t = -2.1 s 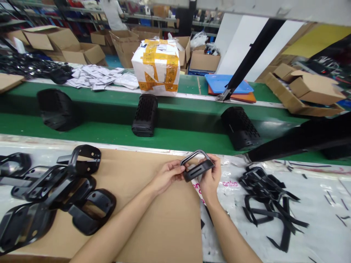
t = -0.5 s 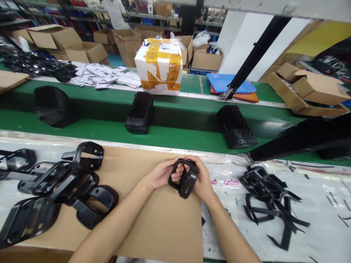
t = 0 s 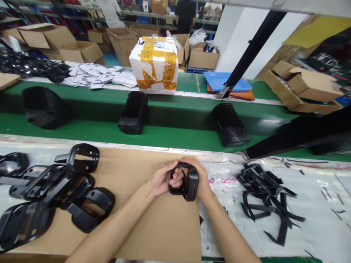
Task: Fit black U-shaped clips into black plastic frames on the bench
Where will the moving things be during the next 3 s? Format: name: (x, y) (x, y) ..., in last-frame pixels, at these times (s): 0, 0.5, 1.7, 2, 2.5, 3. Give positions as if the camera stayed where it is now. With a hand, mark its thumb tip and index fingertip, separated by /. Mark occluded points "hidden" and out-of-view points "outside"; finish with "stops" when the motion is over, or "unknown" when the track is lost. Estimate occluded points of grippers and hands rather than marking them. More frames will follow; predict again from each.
black plastic frame with handle: (184, 180) (194, 170) (175, 164) (176, 164) (177, 168) (179, 166)
hammer with white-wrapped head: (204, 201) (204, 201) (204, 201) (204, 201) (203, 210) (192, 210)
left hand: (179, 159)/(175, 172) (183, 163)/(180, 173) (162, 160)/(166, 146) (163, 159)/(168, 146) (167, 163)/(169, 150) (165, 162)/(171, 150)
right hand: (182, 168)/(179, 162) (196, 158)/(196, 157) (196, 178)/(193, 168) (202, 200)/(202, 196) (202, 201)/(196, 203) (187, 198)/(185, 197)

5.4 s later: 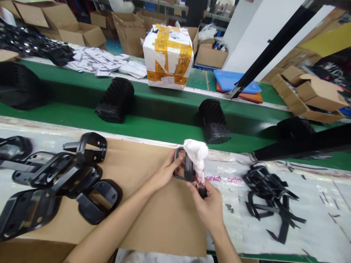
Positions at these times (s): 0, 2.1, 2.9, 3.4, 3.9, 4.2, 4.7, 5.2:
black plastic frame with handle: (185, 165) (187, 162) (187, 162) (179, 165) (169, 168) (179, 175) (182, 177) (187, 182)
hammer with white-wrapped head: (200, 178) (214, 194) (208, 197) (207, 189) (211, 193) (214, 196) stops
left hand: (182, 156)/(185, 153) (171, 160)/(179, 151) (173, 160)/(179, 151) unknown
right hand: (189, 182)/(191, 186) (206, 197)/(201, 190) (202, 193)/(200, 184) (205, 190)/(204, 179) (183, 174)/(179, 164) (182, 164)/(178, 156) (187, 163)/(184, 158) (186, 164)/(184, 158)

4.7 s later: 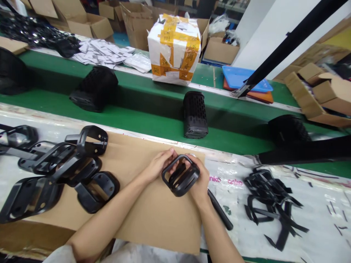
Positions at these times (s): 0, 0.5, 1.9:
black plastic frame with handle: (180, 175) (185, 181) (192, 174)
left hand: (176, 148)/(177, 162) (183, 157)/(177, 175) (184, 155)/(182, 171)
right hand: (186, 162)/(183, 156) (185, 163)/(183, 157) (194, 159)/(193, 155)

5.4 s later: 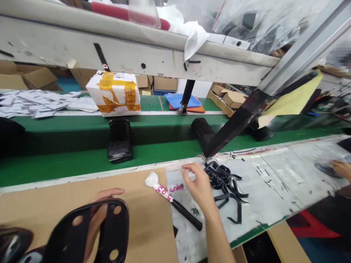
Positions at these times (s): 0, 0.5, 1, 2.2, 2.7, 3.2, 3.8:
black plastic frame with handle: hidden hidden (136, 185) (142, 186) (143, 186) (143, 188) (147, 187)
black U-shaped clip strip: hidden (216, 166) (145, 189) (139, 187) (144, 187) (143, 190) (153, 186)
right hand: (184, 171)/(181, 168) (217, 164)/(212, 160) (147, 172)/(145, 172) (154, 173)/(149, 172) (155, 172)/(152, 171) (154, 171)/(151, 169) (157, 166)/(154, 168)

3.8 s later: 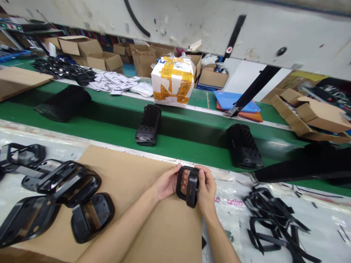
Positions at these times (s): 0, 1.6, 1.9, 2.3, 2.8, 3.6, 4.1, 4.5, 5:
black plastic frame with handle: (188, 186) (199, 182) (168, 167) (172, 171) (178, 177) (179, 178) (179, 178) (180, 180) (183, 184)
hammer with white-wrapped head: (206, 210) (206, 210) (206, 210) (215, 229) (253, 232) (220, 211) (225, 208) (218, 210) (217, 194)
black U-shaped clip strip: (192, 187) (190, 167) (171, 161) (175, 166) (181, 174) (182, 175) (183, 176) (180, 172) (183, 177)
left hand: (184, 164)/(185, 173) (188, 172)/(182, 185) (167, 155)/(157, 165) (173, 160)/(165, 169) (182, 168)/(171, 176) (180, 167)/(176, 179) (180, 167)/(175, 179) (178, 162)/(171, 175) (178, 166)/(172, 180)
right hand: (201, 169)/(195, 168) (201, 172)/(196, 166) (196, 179)/(195, 177) (200, 207)/(206, 211) (244, 227)/(229, 216) (213, 221)/(205, 211) (217, 212)/(210, 209) (213, 211)/(208, 207) (201, 197)/(206, 192)

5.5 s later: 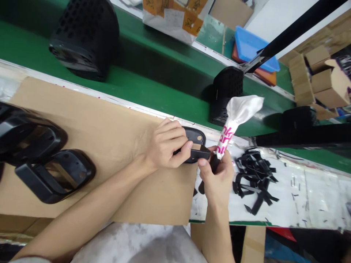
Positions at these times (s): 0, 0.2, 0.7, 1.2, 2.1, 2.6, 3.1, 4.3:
black plastic frame with handle: (191, 145) (189, 149) (186, 143) (192, 152) (191, 143) (195, 145) (196, 146) (192, 156)
hammer with white-wrapped head: (222, 148) (221, 150) (228, 154) (227, 147) (220, 160) (217, 167) (217, 169) (247, 177)
black U-shaped clip strip: (196, 153) (193, 151) (187, 124) hidden hidden hidden hidden hidden
left hand: (191, 141)/(180, 151) (189, 135)/(176, 150) (182, 119)/(169, 136) (192, 127)/(195, 134) (183, 138)/(190, 124) (188, 141)/(194, 127) (186, 141)/(193, 128) (183, 145)/(193, 141)
right hand: (197, 156)/(208, 152) (213, 148)/(210, 151) (200, 160)/(206, 146) (210, 146)/(207, 150) unknown

